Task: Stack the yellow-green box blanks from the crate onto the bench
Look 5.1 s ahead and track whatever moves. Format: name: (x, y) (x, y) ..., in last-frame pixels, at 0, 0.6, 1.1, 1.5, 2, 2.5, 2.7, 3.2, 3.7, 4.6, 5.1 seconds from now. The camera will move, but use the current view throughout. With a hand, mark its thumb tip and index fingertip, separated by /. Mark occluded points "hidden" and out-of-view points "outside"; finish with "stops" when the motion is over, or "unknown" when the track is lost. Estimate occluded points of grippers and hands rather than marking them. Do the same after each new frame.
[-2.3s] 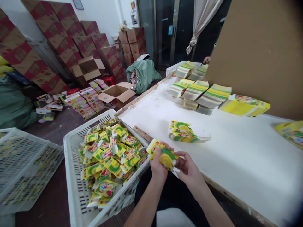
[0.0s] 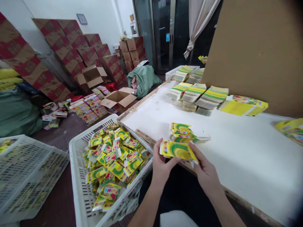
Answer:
yellow-green box blank: (177, 151) (163, 158) (123, 147) stops
yellow-green box blank: (181, 129) (181, 129) (182, 129) (171, 144) (171, 155) (164, 154) (161, 157) (177, 147) (185, 157) (179, 154) (169, 159)
left hand: (178, 158)/(163, 140) (153, 147)/(157, 144) (122, 146)/(119, 145) (162, 148)/(158, 139) (163, 151)/(165, 144) (164, 149)/(168, 145) (161, 149)/(165, 150) (166, 151)/(158, 143) (187, 170)/(181, 149) (181, 160)/(168, 142) (157, 149)/(157, 146)
right hand: (189, 160)/(187, 145) (173, 170)/(169, 155) (195, 135)/(189, 129) (187, 149)/(186, 144) (185, 168)/(184, 159) (179, 174)/(175, 159) (174, 179)/(168, 162) (191, 154)/(183, 149) (193, 157)/(197, 138) (191, 158)/(189, 142) (179, 171)/(172, 159)

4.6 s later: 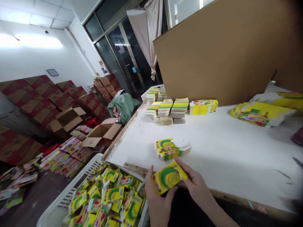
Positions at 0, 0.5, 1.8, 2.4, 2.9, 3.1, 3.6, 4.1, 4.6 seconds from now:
yellow-green box blank: (169, 177) (163, 188) hidden hidden hidden hidden hidden hidden hidden
yellow-green box blank: (166, 144) (166, 144) (166, 145) (156, 173) (157, 182) (155, 182) (158, 179) (169, 177) (176, 181)
left hand: (172, 183)/(154, 169) (146, 181)/(146, 178) (144, 181)/(144, 177) (152, 169)/(151, 162) unknown
right hand: (180, 176)/(173, 160) (174, 199)/(163, 187) (178, 148)/(172, 143) (173, 176)/(167, 168) (171, 187)/(169, 176) (169, 192)/(165, 176) (171, 182)/(163, 179) (175, 182)/(165, 177) (171, 178)/(166, 165)

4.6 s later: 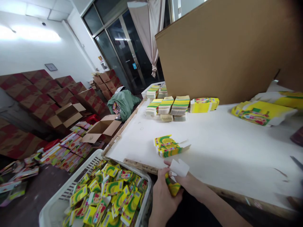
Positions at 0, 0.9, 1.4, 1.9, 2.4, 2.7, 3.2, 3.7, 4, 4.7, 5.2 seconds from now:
yellow-green box blank: (175, 177) (157, 178) (147, 178) hidden hidden hidden hidden hidden hidden hidden hidden
yellow-green box blank: (165, 141) (165, 141) (165, 141) (164, 141) (162, 144) (158, 169) (155, 177) (167, 164) (170, 172) (170, 176) (162, 180)
left hand: (179, 190)/(171, 170) (145, 170)/(149, 166) (136, 173)/(141, 169) (118, 188)/(117, 191) (147, 171)/(145, 166) (153, 164)/(155, 158) (151, 172)/(153, 169) (160, 176)/(143, 160) (177, 188)/(167, 169) (173, 180)/(157, 163) (145, 171)/(146, 168)
right hand: (170, 174)/(165, 161) (171, 189)/(161, 176) (166, 174)/(160, 157) (177, 143)/(170, 139) (174, 150)/(169, 141) (174, 179)/(168, 163) (167, 193)/(163, 179) (179, 166)/(173, 168) (176, 171)/(174, 153) (178, 175)/(167, 164) (173, 192)/(164, 180)

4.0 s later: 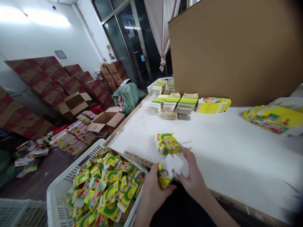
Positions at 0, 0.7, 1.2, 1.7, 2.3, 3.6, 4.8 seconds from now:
yellow-green box blank: (169, 171) (169, 174) (160, 177) hidden hidden hidden hidden
yellow-green box blank: (166, 137) (166, 137) (166, 137) (167, 138) (167, 139) (159, 166) (176, 176)
left hand: (174, 186)/(166, 166) (171, 178)/(157, 159) (144, 165)/(145, 163) (127, 166)/(113, 164) (159, 167)/(158, 162) (153, 162)/(155, 159) (178, 189)/(174, 168)
right hand: (175, 170)/(175, 152) (177, 174)/(166, 162) (170, 189)/(162, 177) (178, 144)/(173, 136) (180, 143)/(173, 138) (170, 176)/(166, 169) (172, 175)/(168, 157)

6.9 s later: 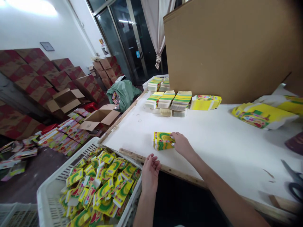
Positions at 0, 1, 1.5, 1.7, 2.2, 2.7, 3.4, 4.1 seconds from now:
yellow-green box blank: (164, 137) (151, 159) (161, 159) (167, 161) (169, 164) (163, 165) (155, 164) hidden
left hand: (152, 157)/(152, 155) (142, 157)/(147, 151) (166, 172)/(153, 148) (173, 175)/(163, 157) (171, 175)/(166, 160) (166, 171)/(152, 153) (141, 159)/(141, 157) (117, 166)/(107, 164)
right hand: (177, 143)/(170, 137) (165, 166)/(157, 159) (169, 163)/(162, 166) (170, 160)/(175, 141) (167, 159)/(173, 144) (171, 164)/(164, 150) (162, 173)/(158, 164) (175, 141)/(169, 137)

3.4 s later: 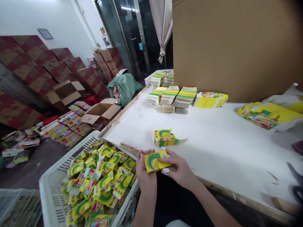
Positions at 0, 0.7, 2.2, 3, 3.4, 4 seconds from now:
yellow-green box blank: (164, 134) (164, 134) (152, 160) (160, 155) (172, 164) (167, 162)
left hand: (142, 155)/(142, 153) (117, 160)/(107, 158) (142, 159)/(151, 153) (162, 164)/(142, 144) (176, 177)/(168, 154) (168, 170)/(162, 153)
right hand: (163, 169)/(159, 160) (177, 138)/(171, 133) (163, 176)/(158, 152) (174, 157)/(164, 152) (170, 159)/(167, 145) (175, 164)/(164, 152)

